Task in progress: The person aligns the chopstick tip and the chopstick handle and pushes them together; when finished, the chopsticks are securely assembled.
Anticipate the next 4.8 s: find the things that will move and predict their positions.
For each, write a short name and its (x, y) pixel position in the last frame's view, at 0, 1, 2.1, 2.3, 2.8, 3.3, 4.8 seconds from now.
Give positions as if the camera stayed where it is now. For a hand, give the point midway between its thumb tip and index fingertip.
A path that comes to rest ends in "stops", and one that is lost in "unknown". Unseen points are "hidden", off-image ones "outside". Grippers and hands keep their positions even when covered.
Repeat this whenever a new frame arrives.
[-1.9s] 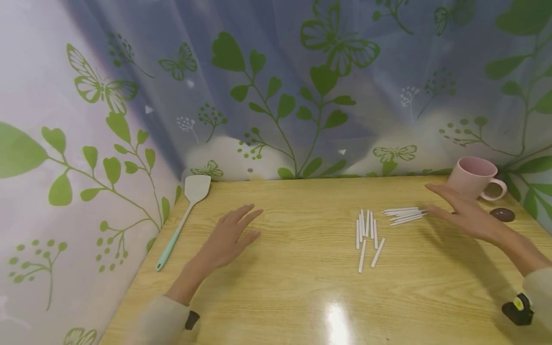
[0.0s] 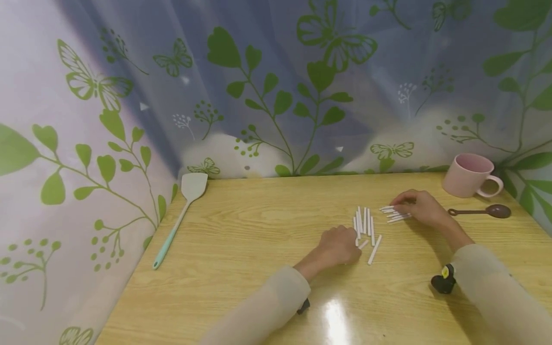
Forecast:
white chopstick handle: (359, 248) (328, 225) (301, 207) (296, 205) stops
white chopstick tip: (395, 207) (393, 201) (356, 196) (353, 195) (346, 198) (340, 202) (342, 204)
left hand: (348, 249) (324, 224) (306, 205) (302, 204) (302, 203) (303, 203) (308, 207)
right hand: (386, 204) (381, 197) (346, 194) (342, 194) (337, 198) (330, 202) (328, 205)

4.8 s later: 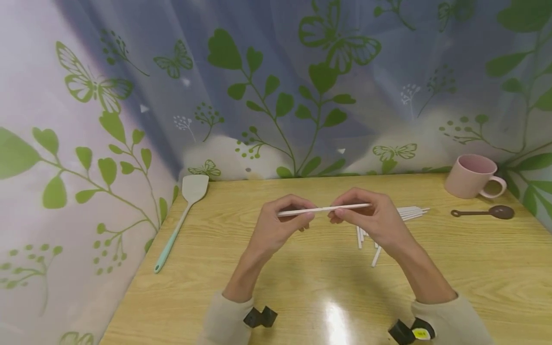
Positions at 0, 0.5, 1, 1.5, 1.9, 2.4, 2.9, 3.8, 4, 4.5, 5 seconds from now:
white chopstick handle: (299, 212) (300, 211) (307, 212) (304, 220) (284, 239) (277, 252) (271, 256) (271, 261) stops
white chopstick tip: (346, 207) (343, 207) (348, 204) (340, 199) (315, 208) (293, 219) (283, 222) (275, 226) stops
left hand: (312, 210) (312, 210) (314, 208) (300, 214) (280, 234) (273, 254) (267, 258) (266, 261) (266, 260) (264, 258) (268, 231)
right hand: (332, 208) (330, 208) (339, 204) (335, 197) (317, 198) (299, 203) (285, 209) (277, 211) (277, 212) (280, 212) (303, 207)

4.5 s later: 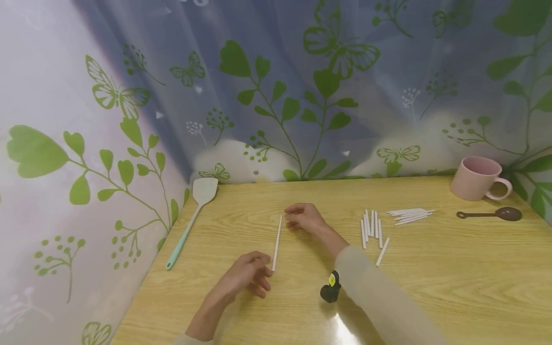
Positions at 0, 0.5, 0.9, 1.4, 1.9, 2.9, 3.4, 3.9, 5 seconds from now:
white chopstick handle: (363, 234) (363, 234) (363, 234) (363, 234) (365, 232) (360, 230) (359, 231) (355, 227) (325, 211)
white chopstick tip: hidden hidden hidden hidden hidden (405, 212) (406, 213) (410, 209) (379, 201)
left hand: (270, 255) (273, 229) (299, 224) (335, 231) (358, 237) (352, 237) (352, 233) (350, 229) (324, 211)
right hand: (286, 212) (308, 207) (342, 202) (381, 198) (399, 203) (398, 208) (399, 209) (400, 205) (368, 198)

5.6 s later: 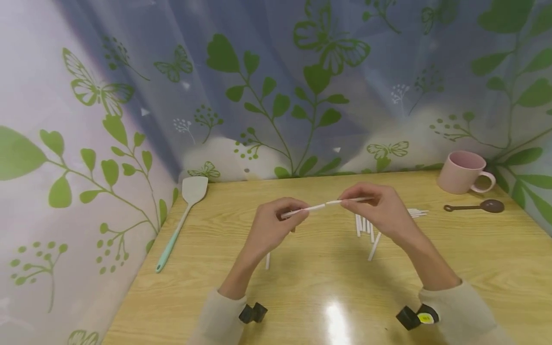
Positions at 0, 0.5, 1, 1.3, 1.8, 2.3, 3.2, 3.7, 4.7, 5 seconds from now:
white chopstick handle: (304, 211) (294, 210) (295, 207) (296, 214) (306, 216) (302, 215) (299, 216) (292, 228) (288, 255) (287, 255)
white chopstick tip: (349, 200) (344, 202) (346, 203) (345, 205) (348, 207) (343, 207) (338, 208) (329, 201) (294, 220) (291, 221)
left hand: (308, 208) (302, 205) (302, 205) (304, 210) (312, 212) (309, 210) (300, 209) (281, 226) (280, 258) (280, 260)
right hand: (339, 199) (335, 200) (334, 201) (334, 203) (335, 207) (329, 206) (331, 205) (324, 199) (294, 210) (291, 212)

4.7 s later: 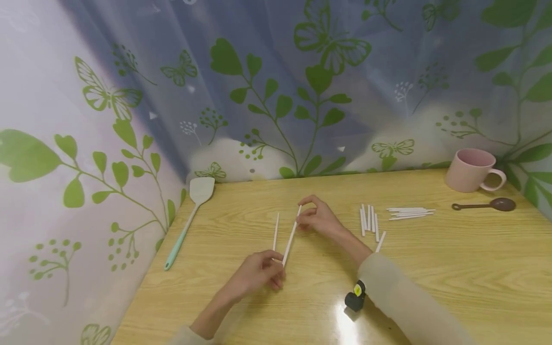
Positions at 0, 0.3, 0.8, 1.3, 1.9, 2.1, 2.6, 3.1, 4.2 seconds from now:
white chopstick handle: (286, 253) (285, 253) (284, 250) (281, 250) (278, 251) (278, 252) (274, 259) stops
white chopstick tip: (297, 219) (294, 220) (285, 223) (281, 226) stops
left hand: (284, 257) (283, 258) (283, 259) (282, 258) (280, 258) (279, 258) (286, 253) (311, 227) (359, 225)
right hand: (298, 209) (295, 211) (286, 213) (286, 214) (285, 218) (285, 219) (294, 218) (351, 196) (397, 204)

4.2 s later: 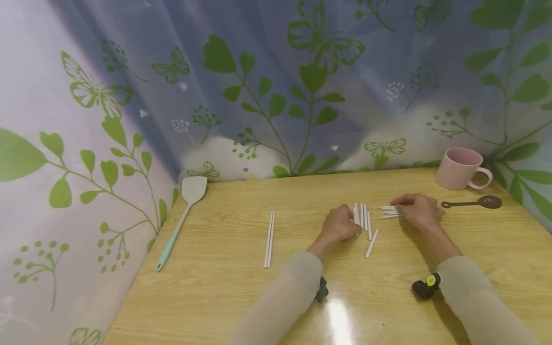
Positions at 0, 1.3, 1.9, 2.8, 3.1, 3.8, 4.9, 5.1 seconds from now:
white chopstick handle: (355, 220) (325, 221) (314, 213) (298, 215) (295, 216) (291, 218) (291, 215) (286, 216)
white chopstick tip: (396, 207) (387, 196) (354, 197) (342, 199) (341, 203) (337, 208) (333, 206) (329, 203)
left hand: (352, 223) (325, 222) (316, 213) (303, 211) (299, 213) (302, 214) (301, 212) (294, 210)
right hand: (389, 202) (380, 194) (345, 195) (333, 198) (330, 202) (324, 209) (320, 207) (323, 202)

